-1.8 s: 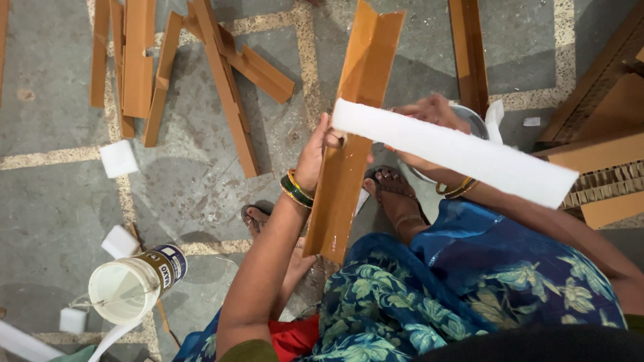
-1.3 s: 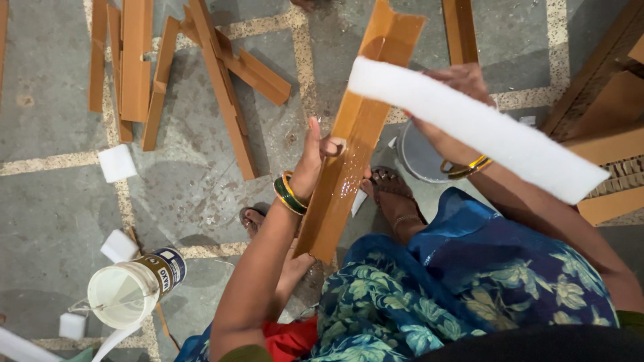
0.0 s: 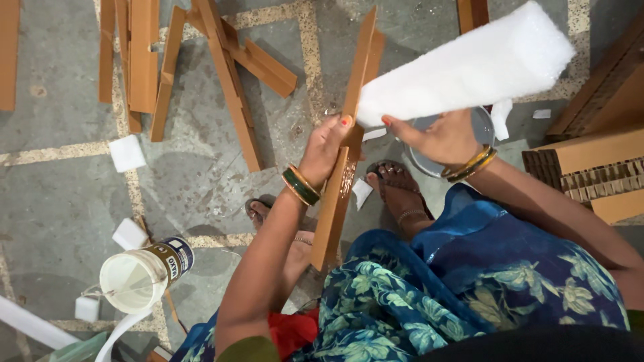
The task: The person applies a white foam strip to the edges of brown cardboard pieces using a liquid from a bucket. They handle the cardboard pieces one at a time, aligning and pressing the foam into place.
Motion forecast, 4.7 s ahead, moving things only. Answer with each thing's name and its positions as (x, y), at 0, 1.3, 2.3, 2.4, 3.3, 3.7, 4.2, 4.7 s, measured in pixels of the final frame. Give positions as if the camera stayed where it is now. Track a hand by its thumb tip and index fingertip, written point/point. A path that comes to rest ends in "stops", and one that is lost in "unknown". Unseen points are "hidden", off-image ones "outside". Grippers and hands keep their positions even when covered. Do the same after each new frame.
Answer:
notched brown cardboard angle piece: (349, 141) (366, 133) (342, 123) (338, 120) (333, 101) (326, 92) (277, 70) (262, 94)
long white foam strip: (465, 72) (462, 68) (466, 67) (464, 62) (427, 146) (424, 124) (408, 169) (475, 84)
left hand: (344, 118)/(360, 121) (344, 122)/(352, 116) (331, 120)/(345, 103) (323, 116)/(342, 102) (319, 104)/(337, 93) (307, 84)/(328, 72) (241, 52)/(270, 32) (235, 74)/(274, 53)
right hand: (387, 121)/(398, 97) (411, 121)/(414, 104) (408, 114)/(410, 95) (404, 112)/(408, 93) (368, 146)/(361, 130) (373, 170)/(359, 159) (386, 197)/(368, 174) (477, 101)/(485, 73)

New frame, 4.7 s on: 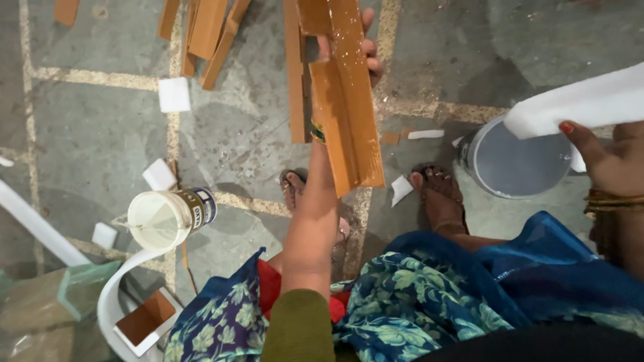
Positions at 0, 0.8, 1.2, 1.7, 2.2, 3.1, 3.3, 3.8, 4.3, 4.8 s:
notched brown cardboard angle piece: (342, 60) (344, 78) (348, 79) (356, 79) (367, 80) (425, 96) (435, 121) (437, 123) (446, 83) (499, 51)
long white foam strip: (584, 104) (607, 114) (567, 118) outside outside (570, 184) stops
left hand: (321, 31)/(369, 19) (328, 74)/(357, 54) (332, 75)/(359, 55) (339, 72)/(370, 57) (351, 74)/(388, 63) (405, 98)/(436, 98) (420, 110)/(447, 106) (417, 118)/(440, 108) (323, 97)/(350, 91) (288, 112)/(334, 99)
right hand: (564, 123)/(583, 96) (547, 125)/(564, 110) (556, 103)/(572, 91) outside (607, 166)/outside (571, 113)/(590, 52) (485, 85)/(440, 68) (459, 102)/(453, 91) (482, 90)/(481, 53) (508, 64)/(521, 35)

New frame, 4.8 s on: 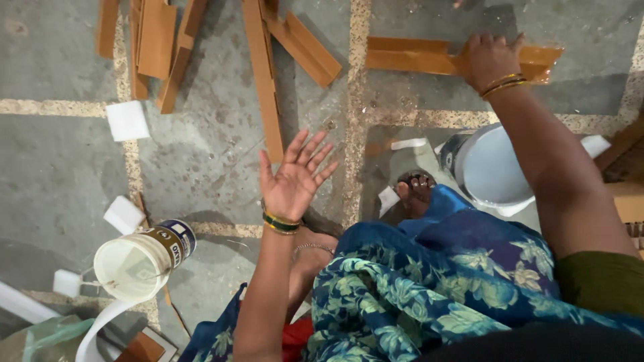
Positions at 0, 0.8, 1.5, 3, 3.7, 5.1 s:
notched brown cardboard angle piece: (458, 58) (421, 61) stops
left hand: (258, 152)/(306, 131) (282, 201)/(296, 183) outside/(372, 353) (335, 215)/(343, 205) (286, 184)/(298, 177) (276, 167)/(283, 166)
right hand: (467, 70)/(477, 42) (559, 211)/(553, 176) (541, 299)/(520, 274) (482, 305)/(448, 268) (532, 57)/(521, 56) (623, 15)/outside

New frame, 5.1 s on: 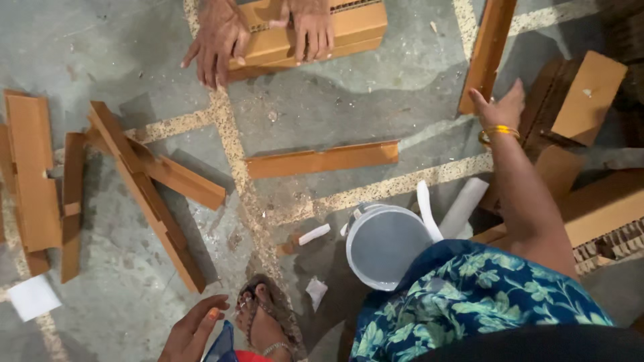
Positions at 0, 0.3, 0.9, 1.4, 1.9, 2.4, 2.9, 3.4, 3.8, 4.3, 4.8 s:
notched brown cardboard angle piece: (169, 173) (169, 173) (169, 173) (169, 173) (155, 180) (192, 211) (259, 225) (234, 269) (210, 346) (176, 331) (208, 320)
left hand: (213, 313)/(223, 301) (210, 319)/(221, 307) (206, 281)/(194, 272) (217, 239)/(203, 227) (199, 221)/(203, 210) (205, 280)/(220, 265) (246, 309)/(269, 307) (149, 347)/(181, 311) outside outside outside/(138, 329)
right hand: (469, 89)/(524, 70) (492, 84)/(492, 80) unknown

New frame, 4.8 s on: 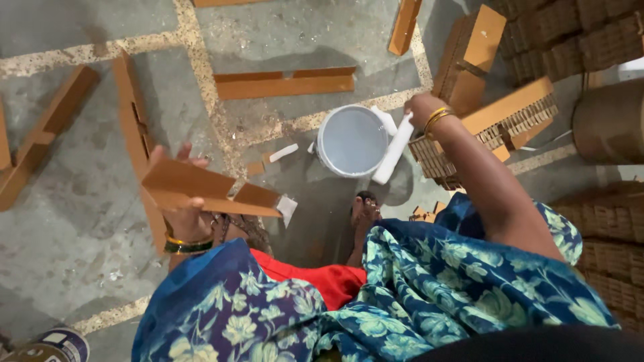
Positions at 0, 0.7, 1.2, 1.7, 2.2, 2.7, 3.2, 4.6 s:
long white foam strip: (394, 148) (406, 144) (445, 89) (413, 92) (399, 95) (477, 62) (376, 146) (369, 114)
notched brown cardboard angle piece: (209, 191) (209, 208) (211, 211) (131, 189) (158, 169) (249, 40) (297, 62) (244, 71)
left hand: (203, 203)/(158, 152) (210, 209)/(170, 161) (207, 217)/(168, 171) (148, 214)/(80, 147) (211, 208)/(142, 100) (271, 8)/outside (316, 52)/(289, 14) (241, 70)/(208, 11)
right hand: (410, 118)/(406, 111) (395, 147)/(386, 144) (437, 99)/(435, 95) (432, 104)/(424, 93) (410, 90)/(398, 83) (467, 104)/(471, 50) (392, 118)/(387, 90) (359, 137)/(368, 117)

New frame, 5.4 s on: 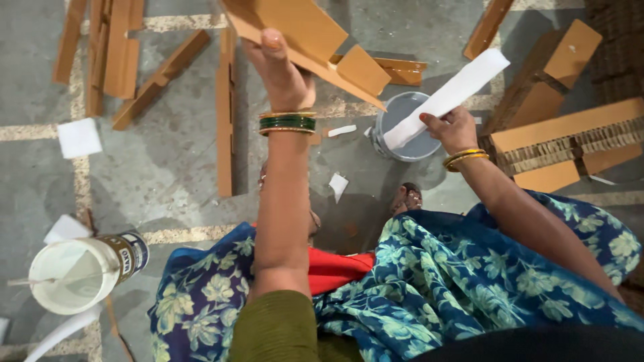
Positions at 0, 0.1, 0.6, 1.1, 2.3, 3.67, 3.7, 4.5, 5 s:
long white foam strip: (447, 99) (444, 100) (427, 113) (431, 96) (508, 147) (493, 160) (493, 160) (478, 161) (499, 160)
notched brown cardboard angle piece: (312, 45) (311, 47) (317, 30) (313, 48) (362, 65) (370, 68) (370, 67) (329, 61) (336, 63)
left hand: (272, 46)/(257, 1) (272, 46)/(263, 8) (300, 17)/outside (281, 27)/outside (315, 63)/outside (320, 65)/outside (320, 65)/outside (239, 61)/outside (251, 61)/outside
right hand: (422, 117)/(430, 114) (422, 119)/(428, 117) (420, 112)/(418, 118) (429, 87)/(422, 102) (447, 144)/(472, 113) (441, 146)/(473, 117) (441, 147)/(474, 118) (453, 152)/(465, 122) (442, 147)/(459, 123)

